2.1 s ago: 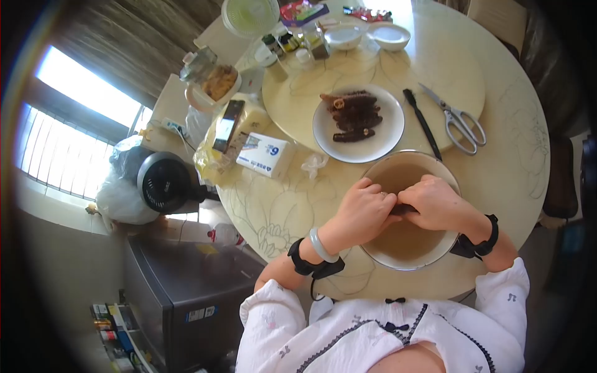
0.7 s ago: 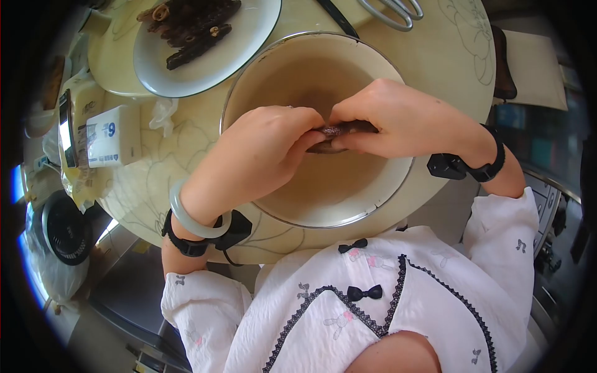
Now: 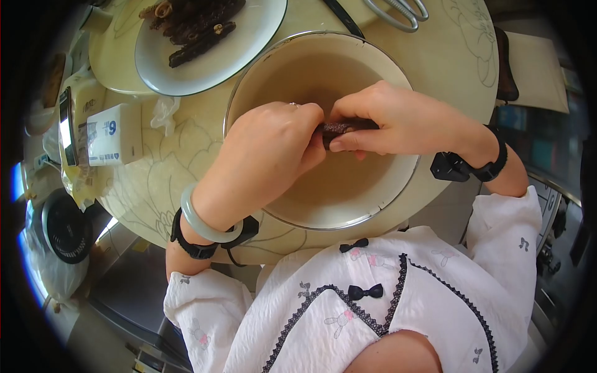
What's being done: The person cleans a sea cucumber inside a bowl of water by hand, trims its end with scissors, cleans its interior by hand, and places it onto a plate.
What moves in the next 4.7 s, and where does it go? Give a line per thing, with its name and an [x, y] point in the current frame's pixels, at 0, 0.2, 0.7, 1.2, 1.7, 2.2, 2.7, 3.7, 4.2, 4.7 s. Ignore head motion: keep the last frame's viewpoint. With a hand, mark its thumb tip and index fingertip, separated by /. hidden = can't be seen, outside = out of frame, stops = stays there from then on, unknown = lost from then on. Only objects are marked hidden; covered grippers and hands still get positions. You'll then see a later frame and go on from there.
left hand: [309, 139]/[307, 126] [307, 141]/[313, 125] [299, 135]/[315, 115] [310, 118]/[319, 97] [314, 122]/[320, 94] [301, 131]/[322, 98] [303, 128]/[320, 100] [329, 130]/[325, 84] [303, 114]/[315, 64] [283, 105]/[303, 68]
right hand: [337, 142]/[345, 140] [339, 141]/[349, 135] [342, 132]/[354, 127] [345, 131]/[351, 129] [335, 122]/[341, 129] [329, 132]/[336, 130] [340, 130]/[349, 120] [354, 128]/[340, 118] [345, 132]/[342, 119] [342, 133]/[343, 121]

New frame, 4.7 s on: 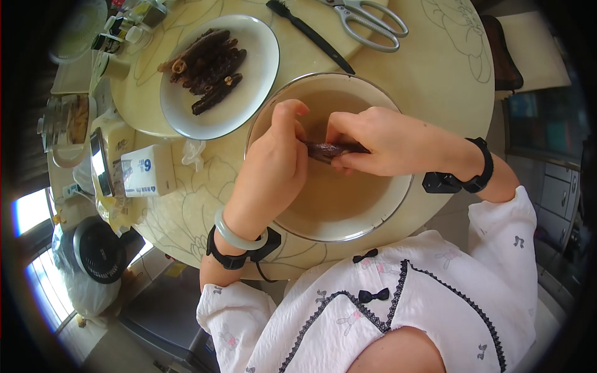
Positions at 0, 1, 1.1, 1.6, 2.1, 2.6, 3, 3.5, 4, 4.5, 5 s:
dark brown slit sea cucumber: [328, 151] [327, 126] [329, 126] [333, 134] [335, 135] [333, 155] [330, 152] [329, 155] [336, 160] [341, 152] [345, 151]
left hand: [288, 140]/[300, 107] [337, 160]/[313, 129] [334, 155]/[317, 134] [315, 142]/[318, 132] [317, 142]/[317, 135] [318, 149]/[321, 139] [304, 142]/[314, 133] [307, 145]/[310, 133] [314, 151]/[320, 138] [334, 161]/[328, 131] [322, 162]/[319, 126]
right hand: [339, 157]/[341, 147] [332, 138]/[337, 118] [330, 138]/[336, 120] [339, 139]/[331, 120] [333, 131]/[322, 96] [352, 147]/[347, 142] [359, 141]/[345, 144] [351, 149]/[341, 146] [347, 160]/[334, 155] [359, 159]/[341, 148] [363, 152]/[340, 144]

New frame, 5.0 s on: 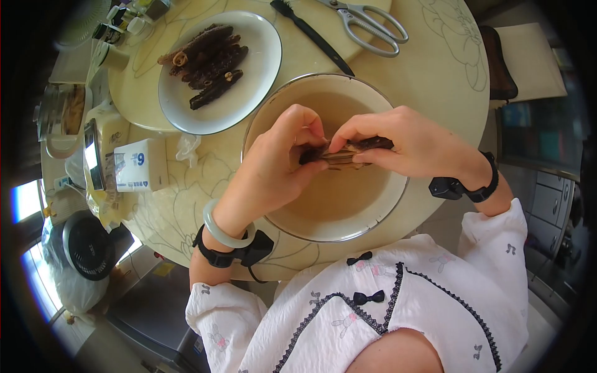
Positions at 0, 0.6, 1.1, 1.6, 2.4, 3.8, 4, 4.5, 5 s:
dark brown slit sea cucumber: [343, 152] [353, 141] [340, 143] [335, 147] [344, 148] [347, 143] [346, 138] [348, 163] [346, 159]
left hand: [319, 163]/[319, 126] [319, 141]/[315, 115] [314, 137]/[303, 110] [321, 141]/[313, 117] [320, 142]/[315, 120] [299, 127]/[304, 121] [331, 151]/[324, 128] [324, 147]/[331, 134] [317, 137]/[324, 122]
right hand: [362, 153]/[339, 144] [370, 148]/[347, 131] [355, 152]/[337, 134] [334, 139]/[346, 132] [337, 133]/[345, 142] [340, 135]/[344, 133] [342, 128]/[343, 124] [341, 138]/[355, 143] [338, 125]/[354, 142]

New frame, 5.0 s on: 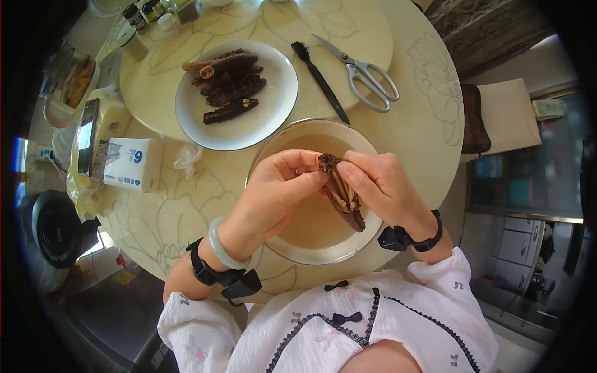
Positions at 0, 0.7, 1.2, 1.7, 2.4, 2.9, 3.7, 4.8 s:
dark brown slit sea cucumber: [341, 192] [342, 193] [345, 190] [339, 195] [331, 196] [315, 184] [311, 170] [308, 164]
grey-handled kitchen scissors: [360, 73] [360, 73] [360, 73] [360, 73] [360, 73] [357, 72] [391, 205] [377, 219]
left hand: [321, 170]/[327, 160] [320, 168]/[324, 162] [328, 171]/[333, 163] [324, 169]/[326, 166] [323, 173]/[319, 172] [316, 165]/[322, 159] [317, 162]/[322, 138] [316, 167]/[321, 131]
right hand: [341, 163]/[348, 179] [344, 167]/[349, 182] [344, 164]/[350, 179] [340, 169]/[348, 185] [337, 178]/[346, 185] [381, 90]/[380, 72] [438, 214]/[369, 214] [377, 241]/[359, 233]

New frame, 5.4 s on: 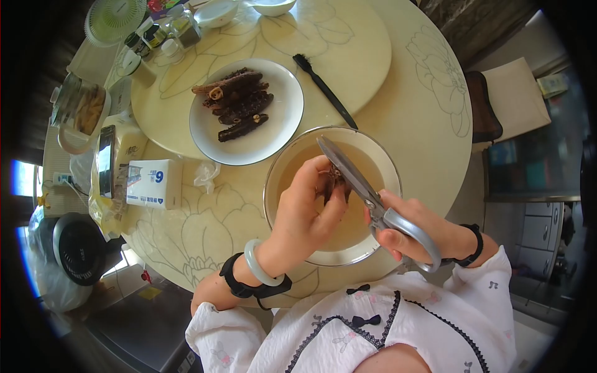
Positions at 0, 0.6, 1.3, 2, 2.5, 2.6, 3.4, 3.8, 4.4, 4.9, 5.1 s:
dark brown slit sea cucumber: [334, 185] [327, 186] [321, 178] [342, 172] [343, 182] [343, 180] [346, 189] [340, 190] [354, 186] [354, 189] [358, 189]
grey-handled kitchen scissors: [379, 211] [387, 83] [369, 75] stops
left hand: [332, 186]/[336, 153] [325, 169]/[340, 155] [319, 161]/[323, 150] [335, 174]/[331, 160] [346, 195]/[340, 172] [338, 197]/[331, 169] [326, 185]/[328, 182] [325, 178]/[326, 180] [330, 180]/[332, 187] [333, 200]/[335, 182] [332, 198]/[334, 181]
right hand: [376, 236]/[372, 220] [390, 94]/[391, 70] [361, 102]/[368, 87] [349, 161]/[343, 163] [346, 184]/[354, 182] [343, 178]/[354, 174] [349, 190]/[357, 181] [351, 191]/[346, 186] [363, 194]/[347, 195] [356, 190]/[344, 186] [353, 191]/[344, 183]

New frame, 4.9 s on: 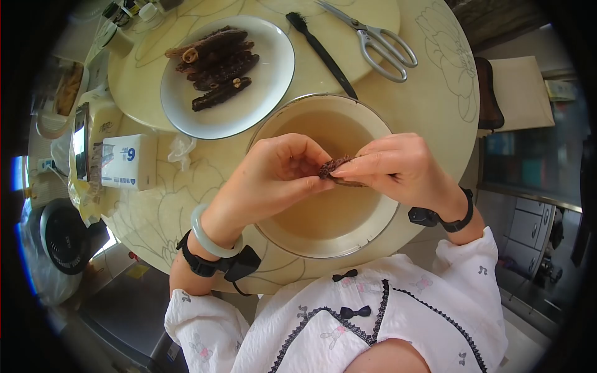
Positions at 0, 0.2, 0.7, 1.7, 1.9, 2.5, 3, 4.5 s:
dark brown slit sea cucumber: [351, 172] [355, 173] [354, 168] [369, 160] [366, 165] [356, 172] [357, 165] [361, 171]
left hand: [324, 183]/[328, 162] [324, 181]/[327, 160] [322, 166]/[328, 152] [326, 168]/[329, 157] [323, 170]/[326, 159] [323, 178]/[322, 167] [312, 168]/[313, 159] [330, 182]/[325, 165]
right hand: [353, 173]/[339, 168] [349, 175]/[339, 164] [350, 170]/[335, 157] [360, 161]/[346, 140] [358, 167]/[344, 146] [350, 172]/[337, 153] [359, 162]/[344, 144] [353, 165]/[358, 146]

